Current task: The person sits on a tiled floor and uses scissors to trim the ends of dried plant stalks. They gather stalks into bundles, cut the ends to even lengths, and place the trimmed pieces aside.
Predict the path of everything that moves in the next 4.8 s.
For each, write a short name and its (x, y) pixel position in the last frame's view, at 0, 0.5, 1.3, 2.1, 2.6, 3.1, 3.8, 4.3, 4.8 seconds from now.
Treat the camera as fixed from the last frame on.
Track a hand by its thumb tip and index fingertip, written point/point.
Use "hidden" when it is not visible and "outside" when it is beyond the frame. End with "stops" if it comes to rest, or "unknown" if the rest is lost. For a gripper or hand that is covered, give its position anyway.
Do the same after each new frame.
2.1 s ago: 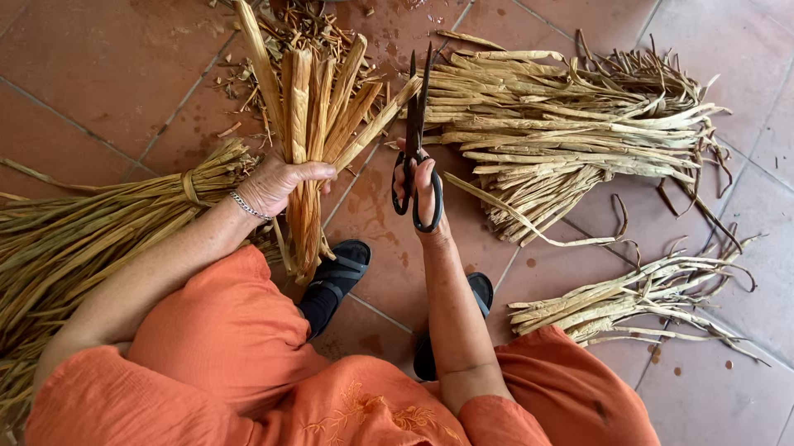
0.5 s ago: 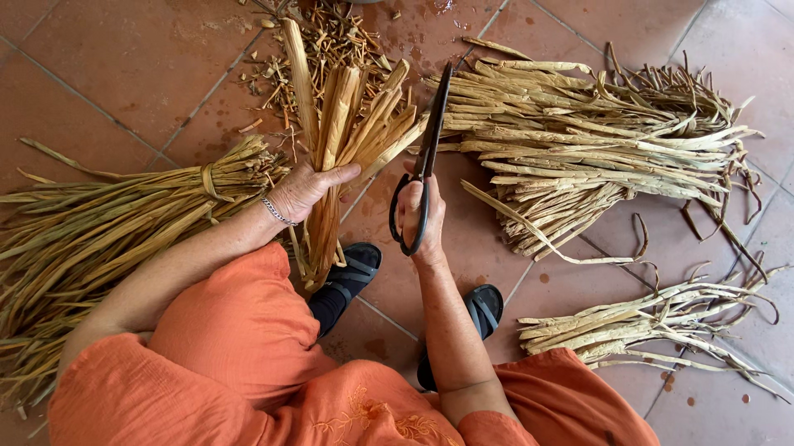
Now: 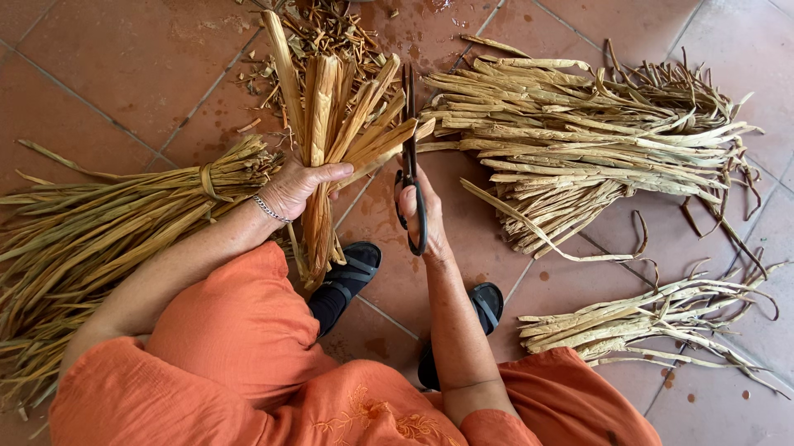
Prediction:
black metal scissors: (411, 167) (415, 167) (409, 165) (425, 166) (402, 168) (404, 168) (391, 173) stops
loose bunch of golden dried stalks: (323, 155) (328, 159) (330, 152) (327, 147) (333, 153) (329, 157) (332, 157) (338, 162) (332, 156)
left hand: (347, 168)/(347, 159) (353, 177)/(353, 166) (347, 159)/(355, 155) (345, 154)/(351, 152) (353, 164)/(357, 155) (353, 169)/(355, 155) (355, 168)/(357, 156) (362, 178)/(363, 163) (353, 161)/(358, 162)
right hand: (405, 183)/(408, 155) (405, 183)/(407, 164) (401, 182)/(405, 154) (410, 186)/(410, 160) (392, 186)/(401, 159) (393, 187)/(398, 170) (374, 197)/(390, 167) (384, 191)/(392, 174) (372, 203)/(394, 173)

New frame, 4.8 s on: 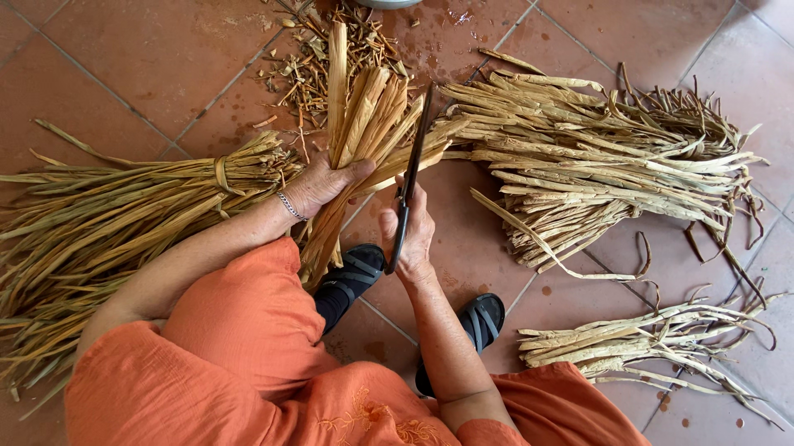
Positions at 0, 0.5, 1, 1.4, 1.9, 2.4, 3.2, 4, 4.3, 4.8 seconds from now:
black metal scissors: (409, 182) (410, 179) (403, 177) (406, 180) (420, 180) (406, 176) (422, 174) (405, 180) (406, 175) (425, 178)
loose bunch of golden dried stalks: (346, 159) (348, 163) (352, 169) (341, 161) (340, 156) (350, 160) (352, 169) (351, 167) (356, 174) (354, 167)
left hand: (367, 166)/(370, 166) (373, 177)/(372, 166) (368, 197)/(378, 185) (365, 170)/(368, 171) (361, 156)/(363, 169) (374, 174)/(358, 159) (372, 188)/(373, 171) (374, 183)/(376, 168) (378, 193)/(377, 180) (378, 183)/(375, 174)
right hand: (384, 207)/(406, 179) (384, 203)/(411, 174) (384, 201)/(406, 170) (390, 200)/(402, 179) (402, 198)/(422, 167) (390, 197)/(409, 168) (414, 195)/(417, 164) (389, 204)/(404, 172) (389, 199)/(409, 169) (403, 196)/(416, 172)

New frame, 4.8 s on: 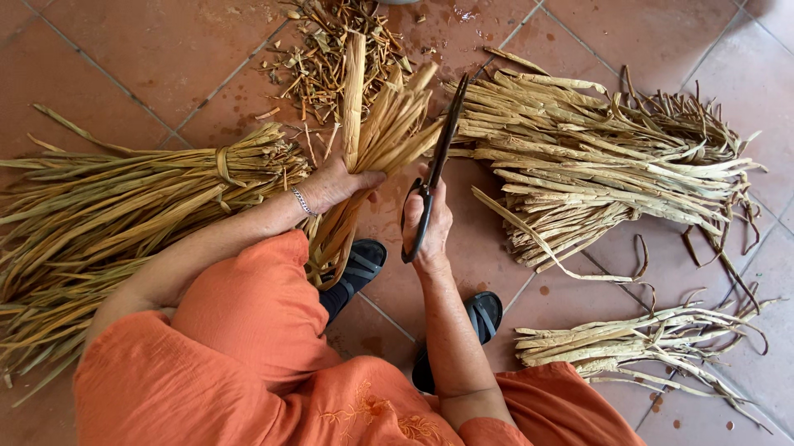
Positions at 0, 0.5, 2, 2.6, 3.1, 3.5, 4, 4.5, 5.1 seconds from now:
black metal scissors: (434, 176) (412, 174) (431, 172) (469, 175) (583, 190) (573, 205) stops
loose bunch of golden dried stalks: (361, 161) (374, 167) (384, 171) (380, 176) (367, 162) (387, 159) (411, 169) (435, 172) (433, 178)
left hand: (384, 178)/(382, 170) (386, 185)/(378, 166) (389, 198)/(381, 176) (385, 193)/(377, 191) (380, 182)/(384, 166) (410, 180)/(418, 163) (423, 196)/(424, 172) (447, 207)/(448, 183) (444, 207)/(454, 191)
right hand: (410, 193)/(423, 169) (386, 197)/(419, 165) (399, 189)/(430, 154) (443, 179)/(444, 164) (535, 209)/(580, 200) (507, 183)/(525, 166) (452, 170)/(475, 138) (453, 99)/(467, 57) (566, 88)/(527, 67)

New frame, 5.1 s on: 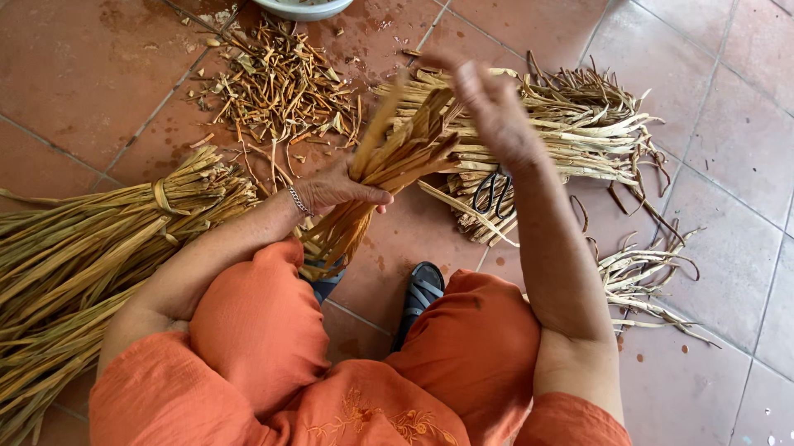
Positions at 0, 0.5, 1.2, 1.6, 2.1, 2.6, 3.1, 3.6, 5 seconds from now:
black metal scissors: (499, 177) (499, 177) (499, 177) (499, 177) (499, 177) (499, 177) (499, 177) (499, 177) (434, 185)
loose bunch of golden dried stalks: (370, 176) (375, 182) (370, 174) (361, 120) (443, 57) (423, 79) (447, 182) (406, 180) (325, 163)
left hand: (386, 201)/(393, 185) (389, 208)/(398, 186) (386, 194)/(394, 175) (387, 132)/(386, 105) (338, 25)/(321, 7) outside (434, 213)/(423, 193) (431, 187)/(427, 176) (340, 163)/(336, 170)
right hand: (462, 69)/(428, 56) (440, 86)/(425, 10) (454, 55)/(432, 19) (471, 46)/(452, 10) (413, 104)/(423, 32) (473, 117)/(480, 90) (466, 169)/(470, 165) (518, 142)/(543, 93) (430, 215)/(423, 198)

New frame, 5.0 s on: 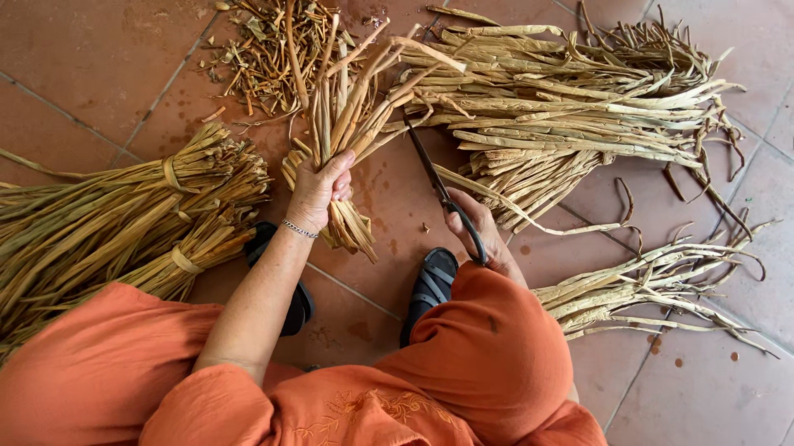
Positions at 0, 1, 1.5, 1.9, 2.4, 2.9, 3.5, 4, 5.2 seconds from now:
black metal scissors: (444, 198) (445, 188) (455, 184) (459, 192) (449, 192) (449, 200) (466, 187) (437, 202) (454, 196)
loose bunch of golden dried stalks: (335, 155) (333, 161) (335, 163) (332, 164) (341, 176) (342, 169) (343, 171) (347, 181) (345, 178)
left hand: (350, 155)/(347, 161) (348, 165)/(347, 174) (350, 171)/(345, 176) (350, 170)/(342, 177) (362, 190)/(353, 190) (347, 161)/(348, 180) (347, 164)/(358, 174) (368, 186)/(373, 169) (350, 165)/(364, 162)
right hand: (447, 214)/(443, 191) (449, 191)/(437, 192) (452, 192)/(454, 172) (467, 209)/(456, 188) (456, 200)/(442, 188) (451, 222)/(452, 199) (468, 209)/(461, 190) (461, 220)/(435, 193) (456, 214)/(454, 190)

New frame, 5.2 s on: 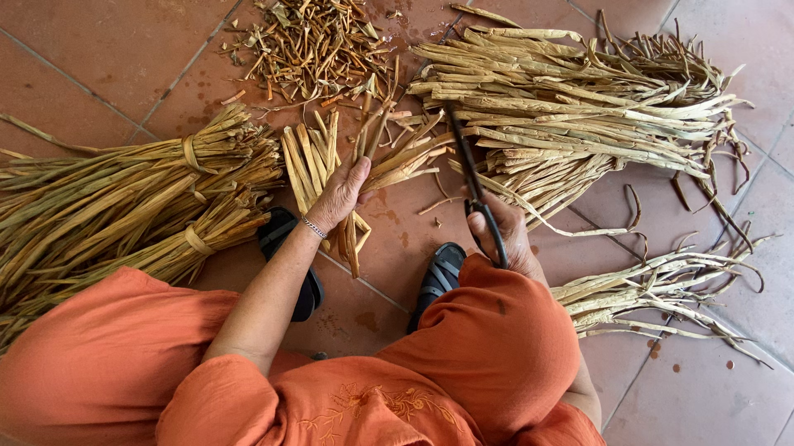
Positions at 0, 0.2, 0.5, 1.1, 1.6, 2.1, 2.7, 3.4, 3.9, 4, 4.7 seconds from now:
black metal scissors: (475, 196) (458, 207) (458, 210) (451, 203) (450, 205) (451, 204) (452, 203) (448, 198) (452, 197) (451, 195) (477, 180)
left hand: (363, 160)/(375, 158) (359, 160)/(376, 159) (363, 160)/(371, 162) (359, 161)/(370, 173) (372, 168)/(381, 180) (379, 174)/(385, 168) (380, 171)/(378, 168) (388, 172)/(382, 174) (388, 173)/(381, 177) (391, 175)/(384, 177) (373, 164)/(371, 177)
right hand: (468, 214)/(466, 191) (454, 226)/(456, 211) (451, 237)/(458, 201) (442, 235)/(462, 192) (467, 224)/(439, 209) (456, 226)/(448, 188) (454, 234)/(456, 193) (451, 216)/(443, 191) (448, 225)/(454, 185) (445, 223)/(454, 181) (468, 207)/(469, 181)

